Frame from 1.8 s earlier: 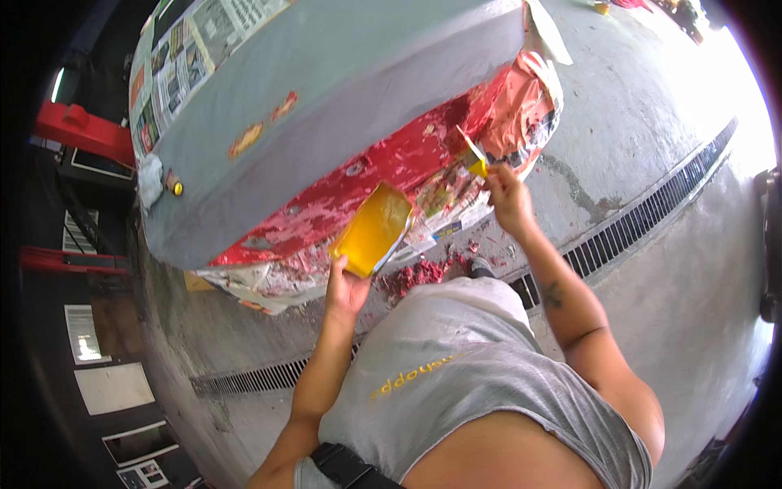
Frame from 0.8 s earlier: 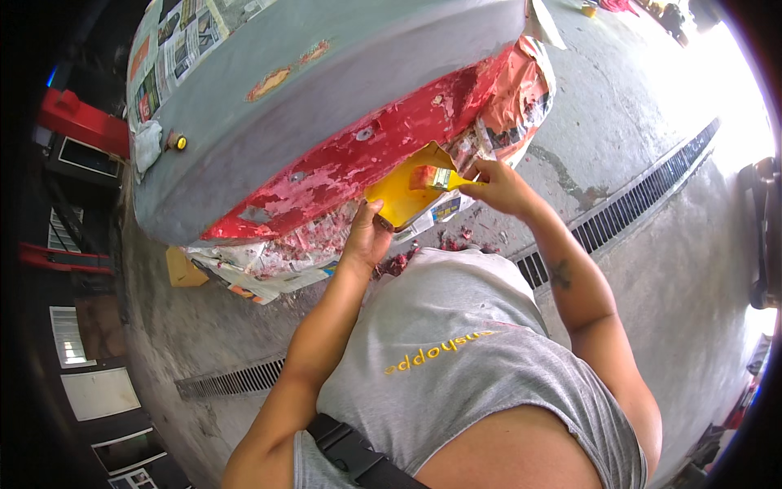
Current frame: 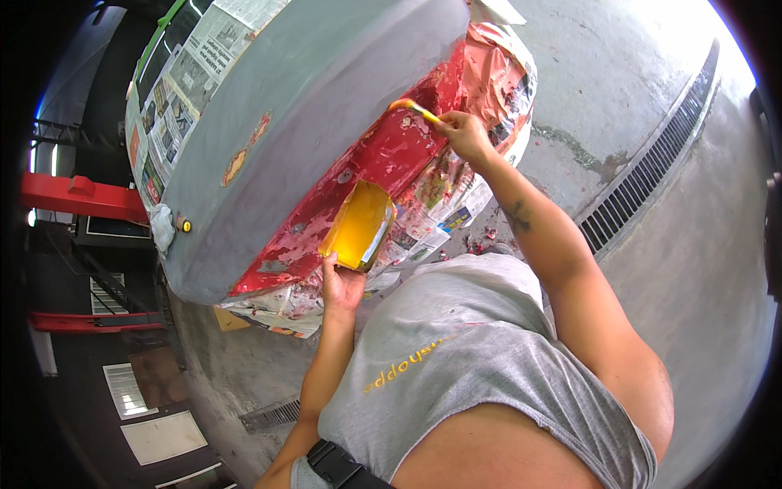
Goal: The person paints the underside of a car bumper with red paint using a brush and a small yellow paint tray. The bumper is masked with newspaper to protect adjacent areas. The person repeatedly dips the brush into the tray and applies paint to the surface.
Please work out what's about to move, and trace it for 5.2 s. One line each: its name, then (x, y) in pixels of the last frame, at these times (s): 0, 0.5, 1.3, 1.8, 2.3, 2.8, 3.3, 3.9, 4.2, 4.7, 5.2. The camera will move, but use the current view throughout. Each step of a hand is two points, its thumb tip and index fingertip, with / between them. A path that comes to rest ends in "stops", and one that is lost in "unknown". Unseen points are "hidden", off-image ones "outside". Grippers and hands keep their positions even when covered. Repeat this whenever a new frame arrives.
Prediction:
yellow paint tray: (359, 226) (356, 233) (353, 242) (356, 238) (356, 243) (351, 246) (351, 247) (344, 255) (343, 257) (358, 254) (382, 254)
yellow-handled paintbrush: (423, 112) (395, 156) (373, 175) (441, 103) (433, 108) (438, 153) (435, 146) (425, 121) (393, 191) (371, 220) (403, 238)
left hand: (334, 252)/(343, 233) (330, 261)/(339, 241) (328, 270)/(337, 250) (330, 268)/(339, 248) (330, 271)/(339, 252) (327, 275)/(335, 255) (328, 278)/(336, 258) (323, 286)/(330, 265) (324, 288)/(331, 268) (341, 279)/(343, 259) (365, 274)/(366, 257)
right hand: (437, 125)/(437, 127) (398, 178)/(399, 177) (389, 186)/(390, 182) (436, 124)/(436, 128) (436, 125)/(435, 128) (437, 167)/(448, 165) (438, 152)/(447, 150) (426, 145)/(436, 145) (404, 200)/(409, 201) (389, 208)/(385, 201) (420, 235)/(418, 225)

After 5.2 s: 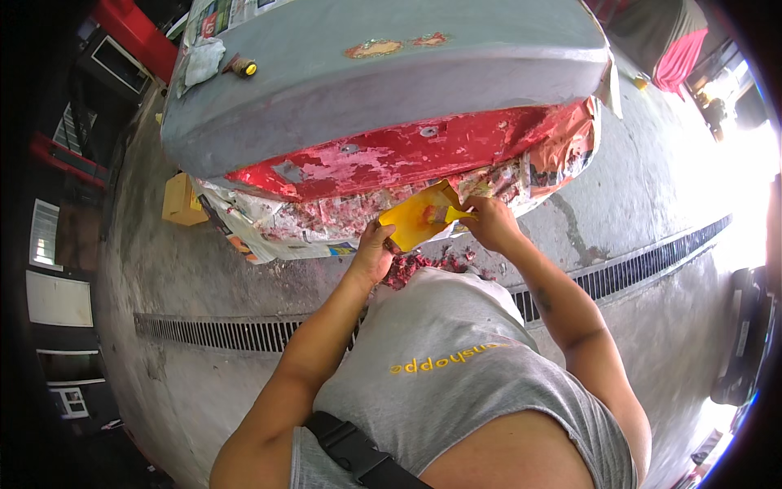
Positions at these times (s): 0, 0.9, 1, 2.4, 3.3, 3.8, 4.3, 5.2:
yellow paint tray: (415, 218) (411, 204) (411, 204) (374, 215) (430, 205) (416, 197) (394, 202) (385, 205)
yellow-handled paintbrush: (447, 214) (513, 132) (520, 133) (446, 164) (466, 198) (459, 156) (505, 158) (519, 146)
left hand: (392, 228)/(395, 212) (384, 218)/(389, 204) (383, 218)/(387, 204) (344, 235)/(351, 219) (404, 213)/(406, 197) (389, 208)/(394, 196) (365, 218)/(370, 204) (356, 220)/(363, 207)
right hand: (466, 220)/(466, 211) (511, 149)/(509, 149) (512, 150)/(511, 150) (448, 184)/(449, 182) (484, 205)/(483, 193) (473, 173)/(468, 172) (497, 172)/(500, 172) (513, 166)/(521, 162)

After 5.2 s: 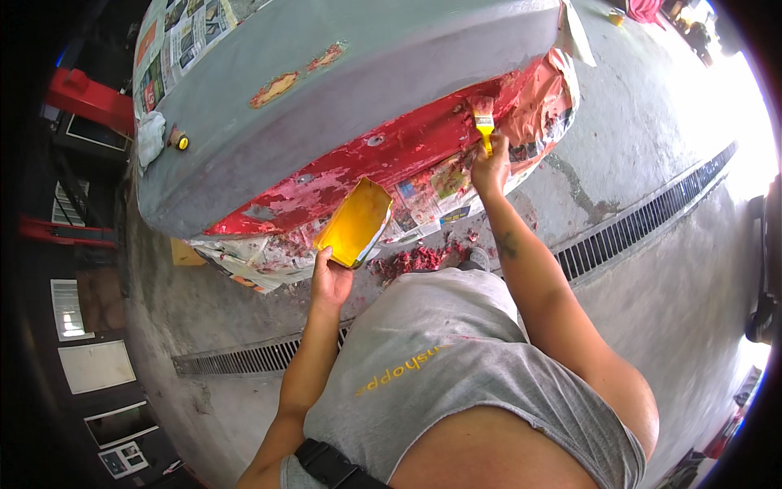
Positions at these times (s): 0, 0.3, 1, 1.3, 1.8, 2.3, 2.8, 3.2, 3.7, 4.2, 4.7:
yellow paint tray: (354, 224) (347, 226) (337, 237) (329, 241) (326, 242) (330, 235) (325, 246) (323, 243) (327, 242) (327, 238) (332, 228)
yellow-handled paintbrush: (484, 125) (448, 162) (480, 153) (403, 189) (487, 159) (416, 192) (470, 150) (377, 198) (452, 137) (450, 129) (389, 158)
left hand: (328, 248)/(335, 230) (321, 254)/(328, 234) (312, 264)/(319, 245) (305, 268)/(312, 248) (302, 271)/(309, 251) (304, 264)/(312, 243) (303, 275)/(308, 255) (300, 272)/(306, 252) (303, 270)/(312, 250) (304, 267)/(313, 248) (307, 257)/(315, 236)
right hand: (482, 149)/(491, 142) (443, 181)/(445, 179) (472, 169)/(475, 168) (408, 206)/(410, 201) (480, 174)/(480, 173) (421, 202)/(418, 200) (460, 169)/(463, 167) (388, 210)/(390, 206) (444, 156)/(451, 155) (446, 146)/(447, 143) (401, 172)/(401, 167)

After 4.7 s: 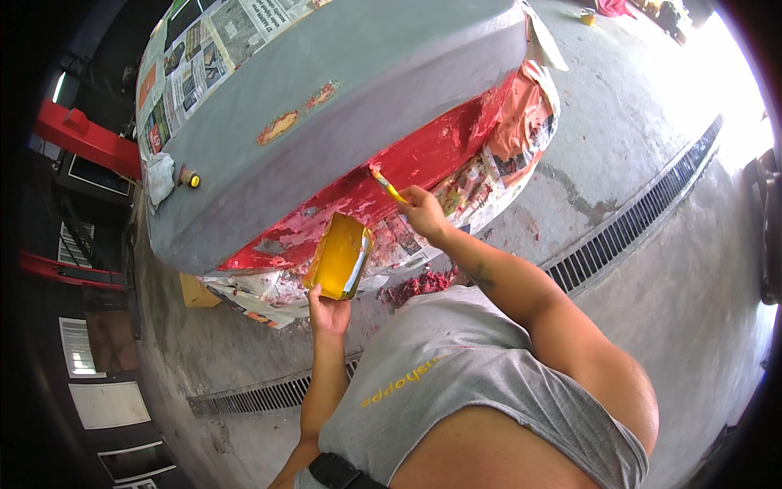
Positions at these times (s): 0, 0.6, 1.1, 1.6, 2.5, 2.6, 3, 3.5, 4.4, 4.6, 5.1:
yellow paint tray: (340, 257) (347, 255) (343, 259) (346, 254) (365, 243) (365, 241) (354, 248) (333, 273) (361, 275) (360, 276) (338, 275)
yellow-handled paintbrush: (387, 186) (470, 132) (477, 146) (496, 166) (497, 122) (501, 134) (478, 158) (410, 216) (375, 264) (379, 263) (363, 260)
left hand: (318, 285)/(325, 266) (324, 283)/(331, 264) (320, 287)/(327, 267) (322, 283)/(327, 262) (340, 273)/(344, 252) (341, 272)/(345, 251) (329, 278)/(333, 257) (311, 303)/(316, 284) (342, 291)/(340, 276) (339, 292)/(338, 279) (317, 290)/(325, 271)
right hand: (400, 198)/(399, 193) (471, 153)/(478, 148) (480, 165)/(485, 160) (499, 179)/(496, 179) (507, 141)/(512, 134) (510, 147)/(515, 142) (483, 171)/(484, 170) (417, 228)/(417, 227) (389, 257)/(389, 251) (398, 265)/(399, 254) (383, 274)/(385, 262)

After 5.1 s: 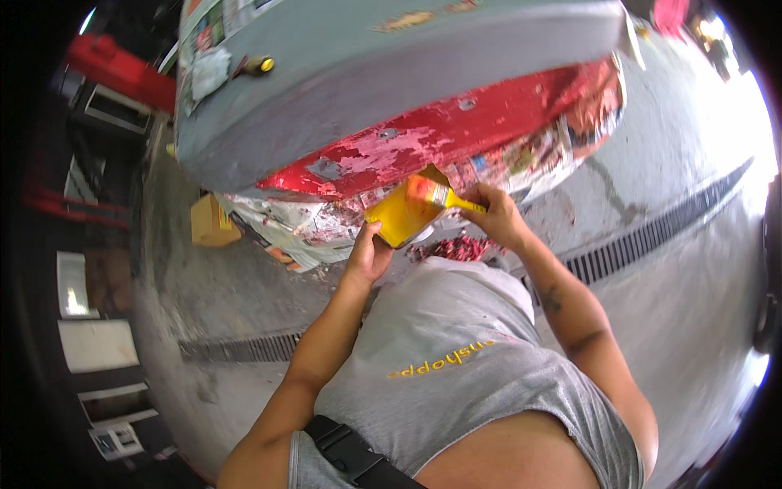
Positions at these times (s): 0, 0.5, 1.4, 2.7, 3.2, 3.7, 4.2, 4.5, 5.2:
yellow paint tray: (404, 210) (376, 193) (342, 205) (352, 198) (352, 201) (346, 203) (333, 216) stops
yellow-handled paintbrush: (441, 196) (418, 134) (400, 144) (531, 101) (474, 111) (413, 134) (365, 157) (423, 128) (416, 133)
left hand: (379, 222)/(388, 205) (343, 205)/(357, 188) (313, 223)/(326, 206) (321, 217)/(334, 200) (320, 220)/(333, 202) (316, 226)/(328, 207) (305, 238)/(317, 220) stops
right hand: (462, 213)/(465, 202) (433, 154)/(437, 149) (408, 160)/(410, 156) (519, 119)/(523, 119) (478, 130)/(477, 128) (415, 152)/(421, 150) (370, 174)/(374, 170) (423, 149)/(426, 146) (419, 155)/(422, 150)

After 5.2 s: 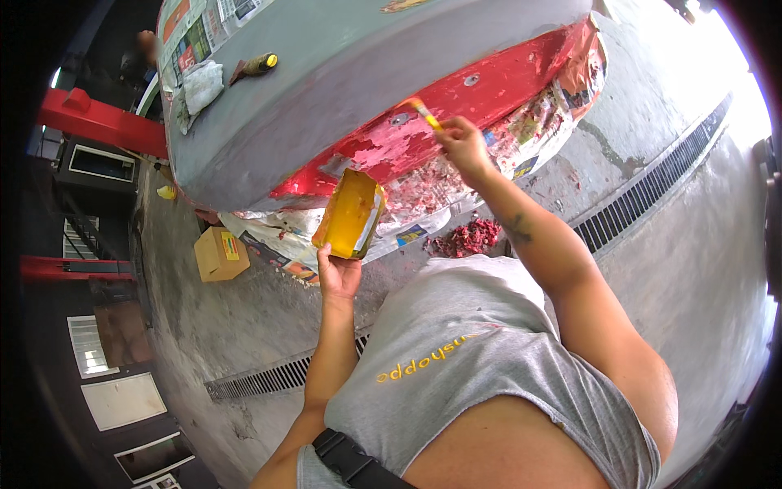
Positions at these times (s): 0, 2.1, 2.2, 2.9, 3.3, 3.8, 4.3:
yellow paint tray: (351, 215) (418, 198) (417, 196) (389, 207) (360, 219) (366, 216) (349, 215)
yellow-handled paintbrush: (426, 115) (448, 181) (446, 177) (500, 96) (423, 156) (487, 95) (406, 172)
left hand: (327, 244)/(336, 225) (394, 211)/(399, 193) (392, 211)/(399, 192) (364, 231)/(368, 214) (338, 244)/(342, 226) (344, 241)/(349, 225) (327, 243)/(334, 224)
right hand: (433, 136)/(435, 131) (467, 192)/(471, 184) (466, 189)/(471, 183) (504, 117)/(506, 115) (435, 173)/(436, 168) (501, 112)/(498, 110) (420, 182)/(418, 173)

